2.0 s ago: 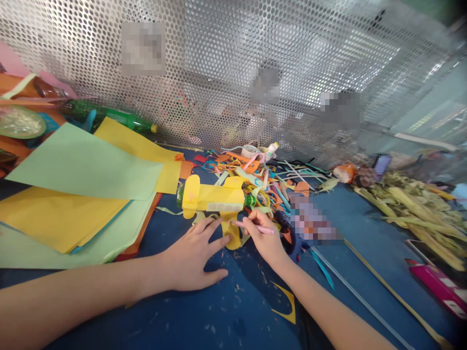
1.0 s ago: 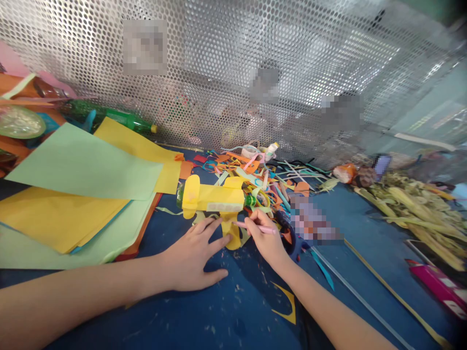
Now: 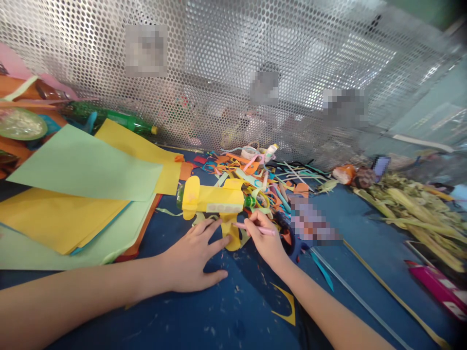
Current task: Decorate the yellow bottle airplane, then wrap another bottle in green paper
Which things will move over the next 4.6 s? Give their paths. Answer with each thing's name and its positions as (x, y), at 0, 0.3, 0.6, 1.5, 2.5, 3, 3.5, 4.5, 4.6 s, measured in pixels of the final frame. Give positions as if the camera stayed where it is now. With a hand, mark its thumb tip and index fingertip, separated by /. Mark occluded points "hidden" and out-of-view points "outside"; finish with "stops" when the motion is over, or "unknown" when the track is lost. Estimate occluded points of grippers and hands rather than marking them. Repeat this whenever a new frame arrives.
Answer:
right hand: (245, 220)/(252, 229) (245, 220)/(253, 230) (244, 220)/(251, 230) (241, 221)/(247, 231) (243, 219)/(250, 230) (243, 220)/(249, 230) (245, 220)/(253, 230) (257, 213)/(253, 223) (250, 217)/(251, 226)

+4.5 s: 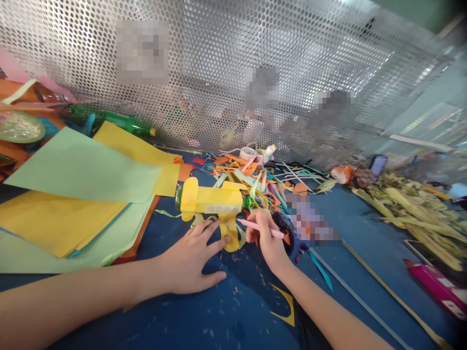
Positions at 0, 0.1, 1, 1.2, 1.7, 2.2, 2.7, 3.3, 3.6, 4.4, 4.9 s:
pink pen: (260, 228) (258, 229) (252, 231) (252, 231) (252, 231) (251, 231) (261, 228) (255, 229) stops
right hand: (256, 214)/(251, 224) (248, 218)/(250, 226) (242, 222)/(247, 232) (241, 222)/(247, 232) (241, 222)/(248, 232) (241, 221)/(247, 232) (253, 217)/(259, 231) (244, 218)/(253, 230) stops

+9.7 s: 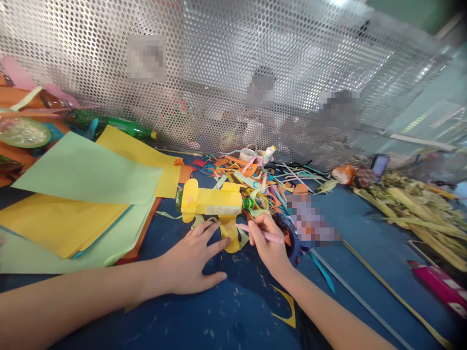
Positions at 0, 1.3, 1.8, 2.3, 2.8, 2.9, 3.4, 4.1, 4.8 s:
pink pen: (259, 233) (261, 235) (254, 237) (211, 202) (217, 205) (216, 203) (212, 204) (216, 203) (212, 207)
yellow bottle airplane: (215, 202) (213, 199) (216, 194) stops
left hand: (223, 277)/(230, 241) (191, 197)/(185, 186) (193, 199)/(188, 179) (188, 195)/(191, 184) stops
right hand: (250, 223)/(254, 234) (251, 229)/(251, 225) (243, 232)/(243, 228) (201, 191)/(207, 197) (209, 194)/(216, 203) (210, 192)/(217, 204) (200, 195)/(207, 204) (208, 193)/(213, 205) (202, 197)/(209, 209)

